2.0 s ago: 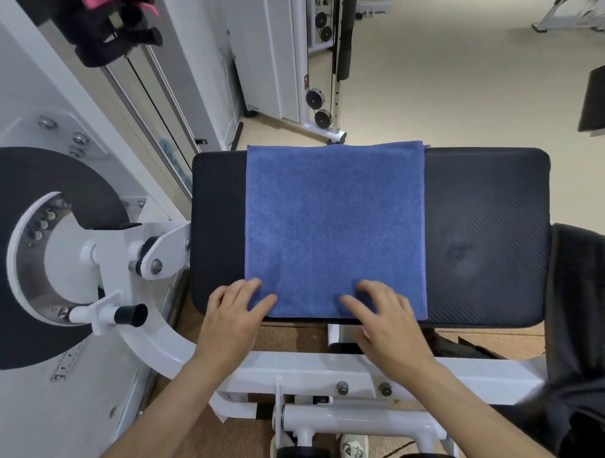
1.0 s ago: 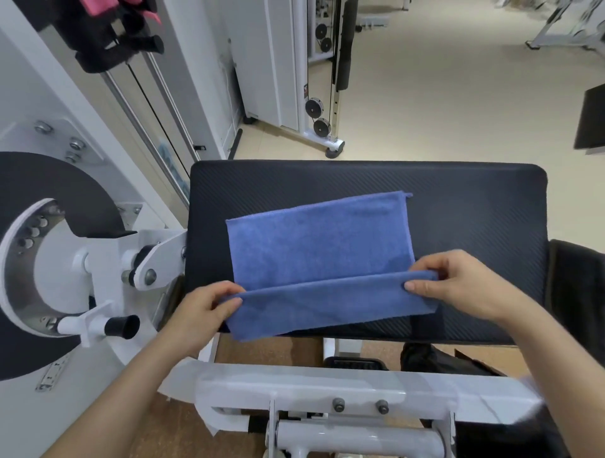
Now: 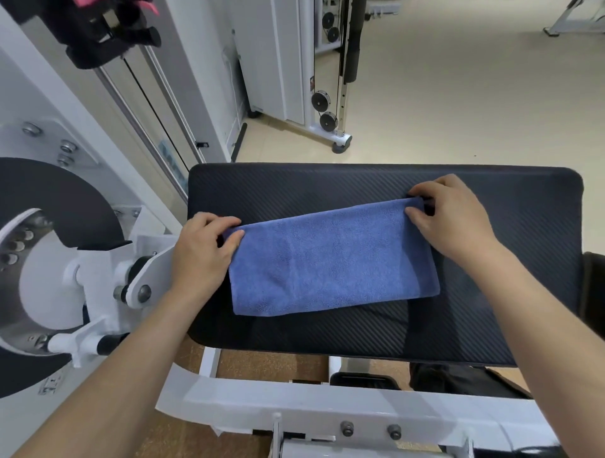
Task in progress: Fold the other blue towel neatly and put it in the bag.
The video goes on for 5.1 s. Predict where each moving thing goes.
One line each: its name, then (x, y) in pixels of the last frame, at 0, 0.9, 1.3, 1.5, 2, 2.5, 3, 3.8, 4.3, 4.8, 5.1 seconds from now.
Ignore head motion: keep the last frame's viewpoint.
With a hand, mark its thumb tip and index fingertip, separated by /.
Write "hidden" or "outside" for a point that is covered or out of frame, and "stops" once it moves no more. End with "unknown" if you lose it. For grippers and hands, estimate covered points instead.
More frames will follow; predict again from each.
blue towel: (331, 259) (333, 287) (335, 279) (335, 282) (337, 285) (334, 301) (331, 290) (329, 283) (330, 281) (339, 303) (349, 189)
left hand: (239, 232)/(237, 221) (288, 355)/(289, 352) (285, 349)/(273, 326) (282, 341)/(274, 318) (301, 402)/(319, 351) (329, 391)/(332, 381) (332, 263)/(330, 266) (301, 238)/(303, 237) (305, 240)/(301, 230) (315, 277)/(314, 263) (308, 215)/(314, 194)
right hand: (411, 206)/(409, 193) (309, 196)/(289, 178) (376, 357)/(379, 360) (352, 371)/(346, 371) (342, 379)/(348, 384) (344, 342)/(334, 327) (346, 308)/(352, 283) (363, 247)/(376, 255) (357, 247)/(373, 229) (359, 271)/(354, 259) (398, 205)/(393, 191)

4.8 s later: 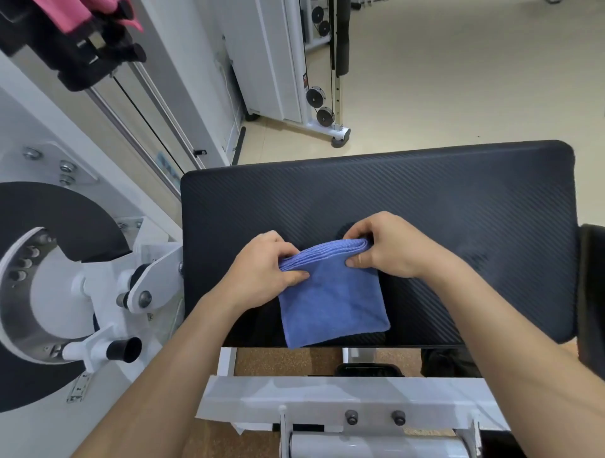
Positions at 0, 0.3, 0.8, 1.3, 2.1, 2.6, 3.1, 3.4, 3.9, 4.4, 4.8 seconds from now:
blue towel: (333, 295) (329, 182) (329, 262) (323, 282) (326, 285) (327, 279) (327, 286) (338, 303) (442, 348) (516, 419) outside
left hand: (307, 270)/(305, 257) (288, 210)/(292, 189) (311, 297)/(331, 271) (319, 334)/(330, 305) (309, 297)/(306, 290) (308, 267)/(291, 261) (310, 286)/(291, 279) (302, 273)/(315, 296) (427, 377)/(420, 316) outside/(532, 418) outside
right hand: (349, 261)/(342, 250) (373, 192)/(366, 179) (354, 285)/(345, 262) (350, 295)/(337, 274) (356, 296)/(345, 283) (349, 263)/(355, 246) (350, 279)/(357, 260) (360, 282)/(373, 274) (450, 323)/(439, 329) outside/(520, 423) outside

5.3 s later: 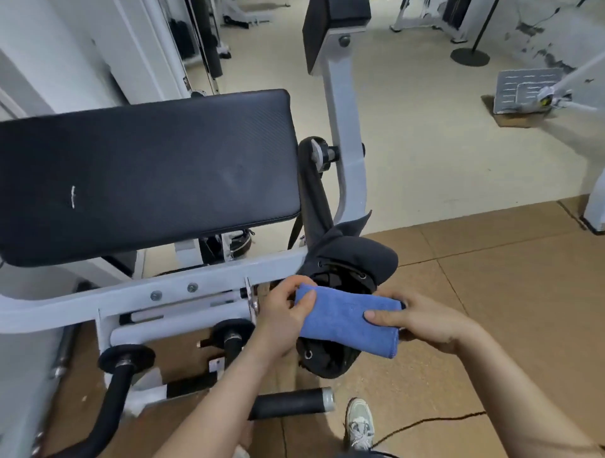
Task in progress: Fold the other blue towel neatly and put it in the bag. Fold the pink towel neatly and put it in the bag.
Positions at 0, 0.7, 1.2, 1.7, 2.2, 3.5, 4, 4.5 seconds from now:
blue towel: (347, 319) (350, 295) (348, 314) (339, 313) hidden hidden hidden hidden
black bag: (340, 293) (341, 299) (347, 303) (348, 305) (337, 306) (342, 261) stops
left hand: (312, 295)/(318, 292) (303, 320)/(308, 311) (307, 282)/(319, 281) (310, 279)/(323, 279) (290, 274)/(303, 279) (415, 65)/(421, 59) outside outside
right hand: (364, 319)/(361, 319) (385, 300)/(365, 292) (345, 308)/(358, 300) (338, 320)/(354, 318) (397, 335)/(402, 325) (448, 93)/(447, 87) outside outside

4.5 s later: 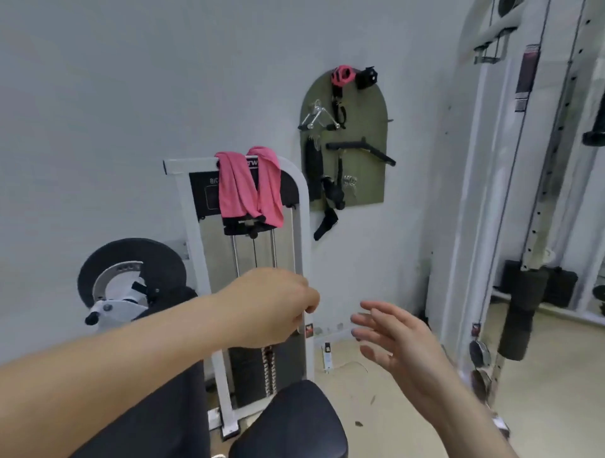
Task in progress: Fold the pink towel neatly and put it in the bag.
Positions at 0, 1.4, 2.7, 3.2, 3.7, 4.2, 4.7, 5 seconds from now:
pink towel: (269, 186) (269, 178) (345, 306) outside hidden hidden hidden hidden
left hand: (301, 305)/(313, 305) (285, 186)/(278, 177) (334, 286)/(335, 310) outside unknown
right hand: (369, 316)/(359, 308) (293, 175)/(291, 168) (338, 244)/(318, 267) outside unknown

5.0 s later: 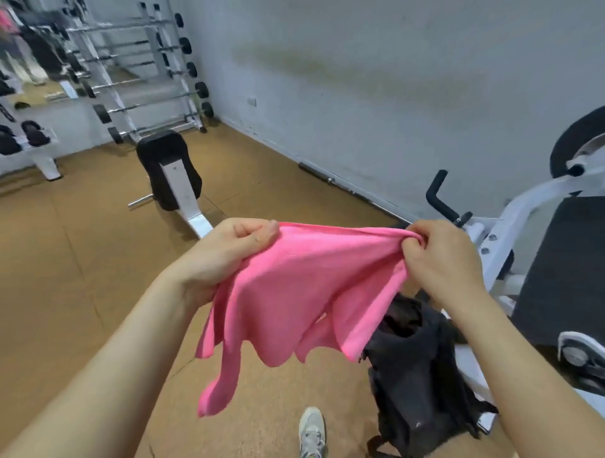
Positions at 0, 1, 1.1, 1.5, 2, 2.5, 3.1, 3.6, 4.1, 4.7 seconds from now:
pink towel: (307, 288) (428, 148) (429, 153) (468, 188) (569, 233) outside outside outside outside outside
left hand: (288, 225)/(289, 247) (406, 107)/(411, 105) (423, 113)/(420, 119) (482, 142)/(499, 145) (604, 166)/outside outside outside outside outside (500, 288)/(527, 295)
right hand: (415, 236)/(401, 240) (501, 154)/(501, 164) (505, 161)/(506, 172) (551, 231)/(548, 229) outside outside outside outside outside (600, 326)/outside

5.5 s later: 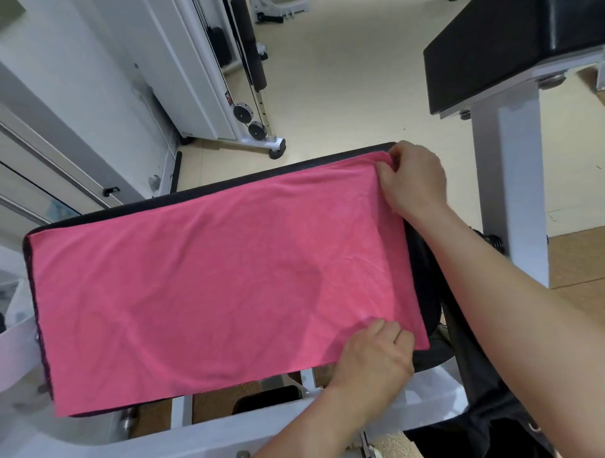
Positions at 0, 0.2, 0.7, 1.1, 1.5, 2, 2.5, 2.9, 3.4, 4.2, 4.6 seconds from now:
pink towel: (227, 283) (231, 284) (182, 307) (118, 334) (114, 328) (129, 322) (129, 319) (66, 353) (113, 401) (216, 292) (220, 291)
left hand: (401, 358)/(398, 358) (393, 379)/(407, 354) (308, 374)/(301, 374) (108, 410)/outside (49, 408)/(59, 409) (53, 416)/(54, 410) (61, 407)/(57, 414) outside outside (106, 222)/(112, 212) (159, 215)/(159, 207)
right hand: (382, 154)/(387, 158) (386, 161)/(386, 164) (275, 190)/(257, 177) (88, 202)/(89, 203) (19, 224)/(30, 222) (32, 242)/(33, 233) (49, 239)/(45, 240) (92, 247)/(71, 249) (212, 257)/(229, 248) (265, 189)/(259, 183) (266, 187)/(266, 184)

